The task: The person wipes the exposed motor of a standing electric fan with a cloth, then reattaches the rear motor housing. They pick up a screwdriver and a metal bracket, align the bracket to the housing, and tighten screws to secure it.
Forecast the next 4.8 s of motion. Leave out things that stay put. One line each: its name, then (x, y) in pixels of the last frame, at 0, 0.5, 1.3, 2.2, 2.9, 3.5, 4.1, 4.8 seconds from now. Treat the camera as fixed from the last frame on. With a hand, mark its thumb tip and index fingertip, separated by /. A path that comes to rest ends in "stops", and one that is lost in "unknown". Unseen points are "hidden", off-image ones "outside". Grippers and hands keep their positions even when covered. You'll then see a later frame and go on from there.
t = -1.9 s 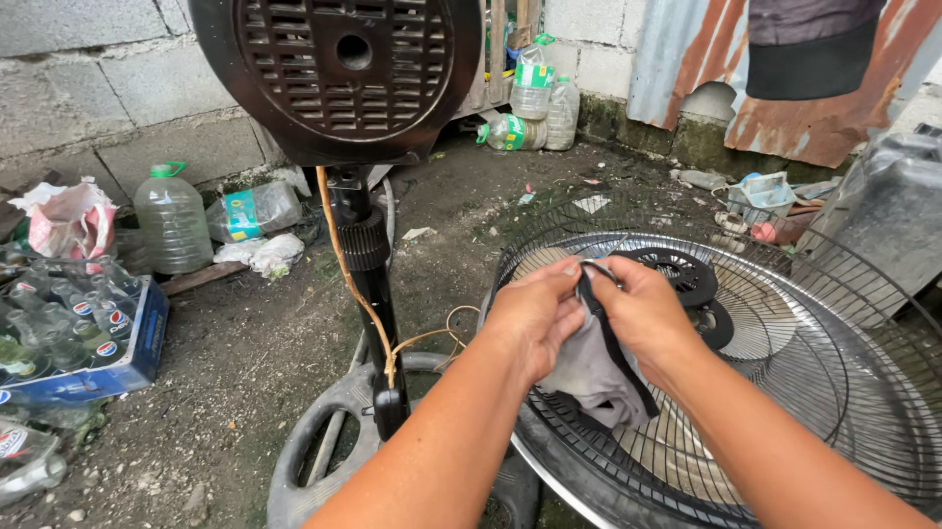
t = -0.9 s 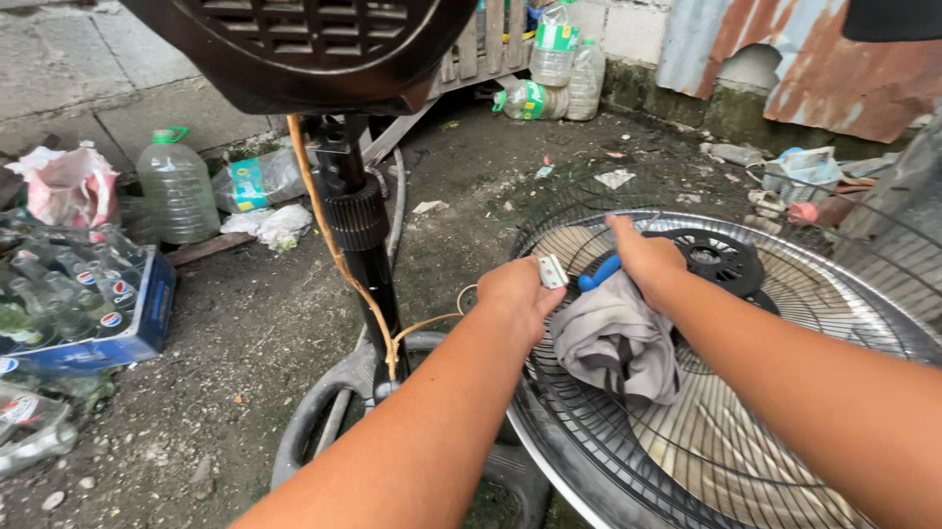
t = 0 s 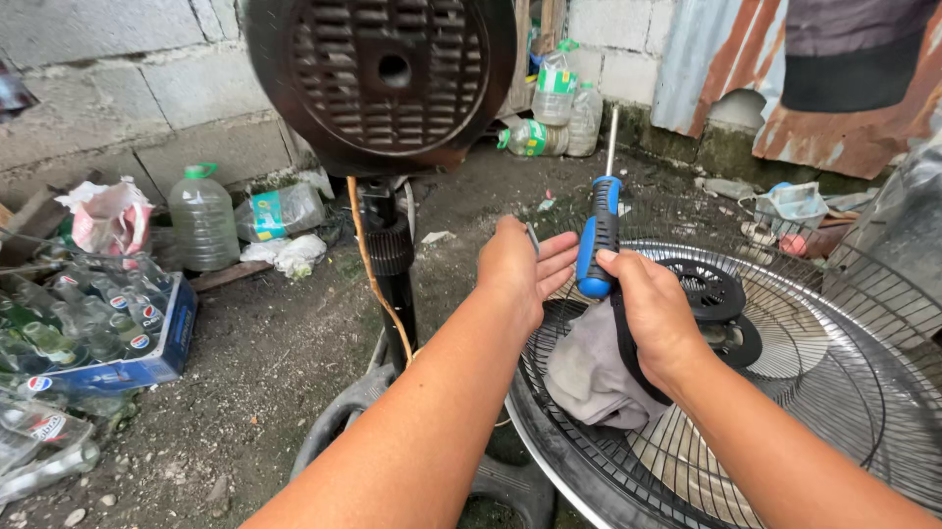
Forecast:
gray cloth with black trim: (603, 367) (628, 431) (649, 381) (672, 395) (597, 366) (583, 383) (574, 444) (586, 446)
blue and black screwdriver: (602, 220) (617, 127) (544, 62) (519, 102) (463, 91) (473, 73) (433, 85) (443, 98)
small metal bracket: (531, 238) (552, 201) (629, 63) (638, 53) (563, 60) (548, 59) (535, 98) hidden
left hand: (516, 224)/(542, 235) (574, 103)/(590, 116) outside/(630, 41) (599, 66)/(602, 76) (569, 73)/(566, 75) (560, 97)/(561, 114) (529, 102)/(534, 126) (527, 150)/(518, 164)
right hand: (606, 253)/(595, 269) (639, 226)/(601, 213) (709, 103)/(696, 90) (632, 83)/(608, 55) (603, 57)/(556, 59) (587, 68)/(545, 30) (566, 84)/(522, 111) (570, 117)/(551, 123)

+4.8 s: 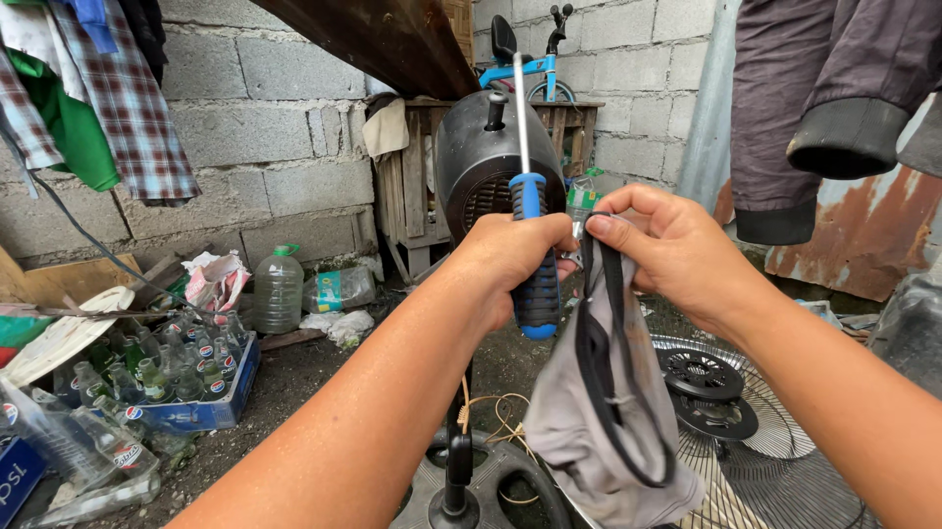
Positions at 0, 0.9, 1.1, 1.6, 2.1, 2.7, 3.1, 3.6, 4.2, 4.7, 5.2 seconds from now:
gray cloth with black trim: (603, 389) (656, 388) (668, 407) (652, 446) stops
blue and black screwdriver: (530, 209) (514, 229) (504, 246) (473, 240) (451, 243) (457, 251) (472, 248) (466, 247) (458, 251) (462, 238) (465, 235)
small metal bracket: hidden (566, 230) (557, 258) (532, 258) (502, 225) (506, 230) (518, 222) (517, 227) (526, 218) (526, 183) (515, 175)
silver screw: hidden hidden hidden hidden (568, 258) (522, 219) (507, 216) (503, 216) (517, 204) (514, 173) (502, 169)
left hand: (574, 237)/(568, 245) (563, 243)/(563, 244) (550, 259)/(550, 259) (520, 248)/(525, 249) (491, 228)/(505, 233) (488, 229)/(506, 238) (503, 223)/(508, 236) (497, 225)/(511, 235) (454, 199)/(498, 209) (447, 185)/(487, 197) (436, 201)/(474, 212)
right hand: (598, 222)/(587, 224) (678, 177)/(661, 217) (659, 254)/(689, 262) (550, 251)/(544, 254) (561, 220)/(527, 232) (545, 207)/(550, 200) (526, 235)/(522, 220) (524, 233)/(522, 223) (535, 225)/(535, 218) (537, 188)/(536, 181) (532, 177)/(531, 175)

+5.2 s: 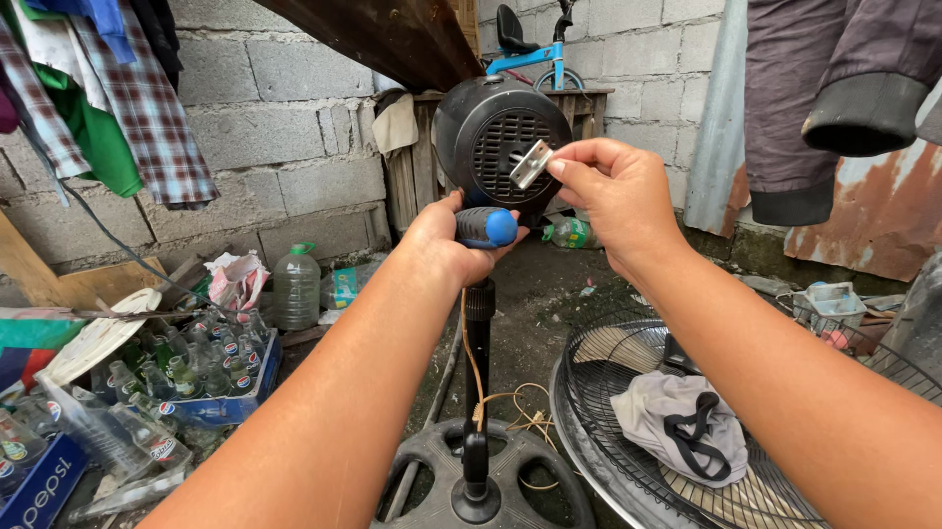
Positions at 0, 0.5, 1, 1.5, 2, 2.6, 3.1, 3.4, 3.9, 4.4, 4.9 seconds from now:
blue and black screwdriver: (483, 226) (507, 178) (506, 163) (495, 178) (502, 195) (434, 217) (464, 179) (462, 175) (471, 177) (471, 180) (478, 181)
small metal bracket: (531, 165) (532, 156) (540, 161) (536, 162) (534, 173) (534, 187) (529, 195) (524, 198) (527, 193) (534, 196) (547, 193)
black standing fan motor head: (503, 144) (519, 137) (521, 140) (524, 147) (518, 152) (521, 161) (517, 166) stops
left hand: (453, 194)/(490, 203) (472, 186)/(508, 194) (463, 192)/(506, 206) (457, 193)/(505, 206) (483, 204)/(522, 219) (480, 194)/(443, 194) (524, 196)/(464, 115) (518, 200)/(476, 120) (528, 187)/(480, 107) (515, 200)/(478, 123) (526, 198)/(487, 121)
right hand: (549, 166)/(547, 163) (538, 174)/(543, 168) (536, 172)/(540, 162) (541, 159)/(547, 157) (533, 161)/(542, 159) (538, 173)/(577, 118) (528, 181)/(564, 122) (526, 184)/(561, 124) (526, 206)/(569, 122) (532, 202)/(566, 125) (538, 194)/(573, 199)

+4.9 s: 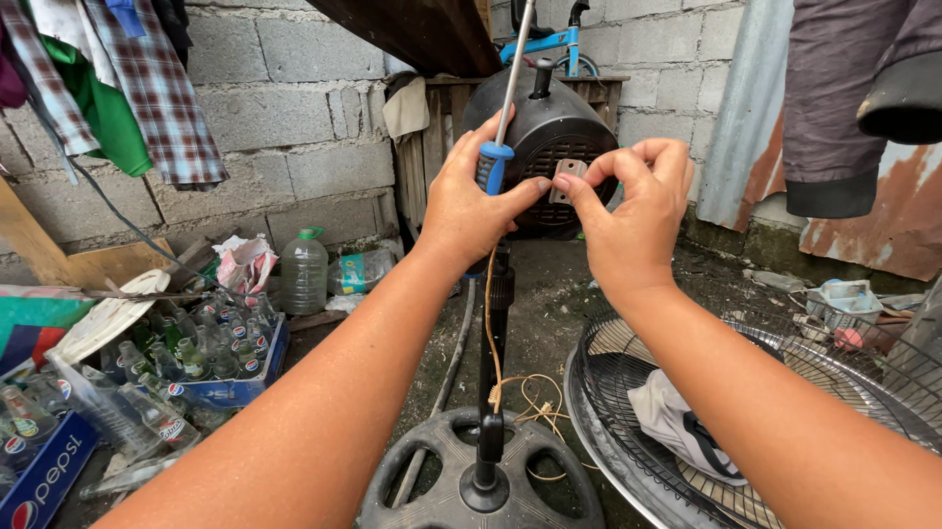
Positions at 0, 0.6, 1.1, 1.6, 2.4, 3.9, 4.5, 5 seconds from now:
blue and black screwdriver: (495, 165) (505, 168) (515, 162) (518, 161) (520, 159) (584, 139) (627, 170) (596, 278)
left hand: (545, 184)/(505, 101) (547, 217)/(504, 102) (557, 212)/(518, 92) (566, 203)/(541, 93) (558, 185)/(535, 96) (557, 190)/(543, 119) (552, 193)/(551, 161) (546, 187)/(557, 149)
right hand: (557, 180)/(594, 186) (565, 178)/(582, 174) (571, 183)/(583, 164) (573, 182)/(590, 167) (556, 169)/(571, 152) (645, 94)/(634, 94) (691, 153)/(671, 149) (607, 202)/(579, 210)

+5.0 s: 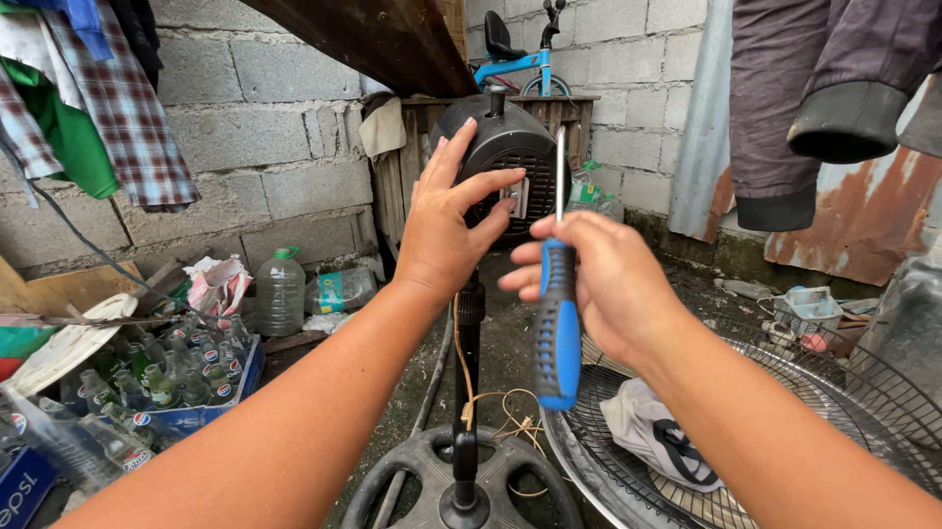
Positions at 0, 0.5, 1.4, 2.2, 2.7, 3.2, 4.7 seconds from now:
blue and black screwdriver: (558, 294) (570, 338) (590, 348) (581, 343) (581, 348) (581, 347) (565, 317)
left hand: (508, 207)/(517, 172) (512, 210)/(518, 175) (522, 223)/(526, 174) (522, 212)/(523, 174) (518, 209)/(522, 177) (516, 209)/(521, 176) (522, 250)/(515, 144)
right hand: (565, 221)/(540, 229) (559, 250)/(527, 260) (568, 268)/(534, 280) (559, 264)/(528, 277) (558, 266)/(525, 280) (555, 266)/(522, 281) (567, 241)/(519, 257)

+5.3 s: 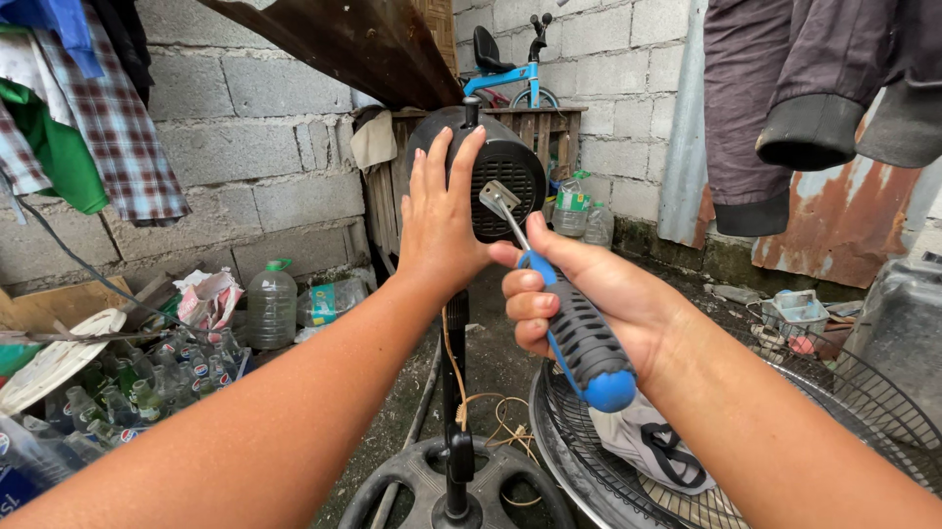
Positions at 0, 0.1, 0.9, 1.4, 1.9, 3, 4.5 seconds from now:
blue and black screwdriver: (565, 306) (558, 308) (547, 317) (556, 306) (562, 297) (541, 288) (555, 253)
small metal bracket: (499, 198) (495, 200) (497, 204) (492, 196) (484, 186) stops
silver screw: (497, 198) (493, 200) (497, 203) (491, 195) (485, 185) stops
left hand: (509, 252)/(476, 132) (504, 251)/(474, 131) (495, 256)/(478, 137) (488, 247)/(452, 128) (499, 244)/(451, 224) (494, 231)/(419, 140) (491, 223)/(415, 137)
right hand: (528, 214)/(489, 251) (551, 234)/(489, 259) (547, 250)/(498, 268) (535, 225)/(508, 258) (535, 218)/(492, 243) (541, 231)/(505, 250) (545, 195)/(511, 226)

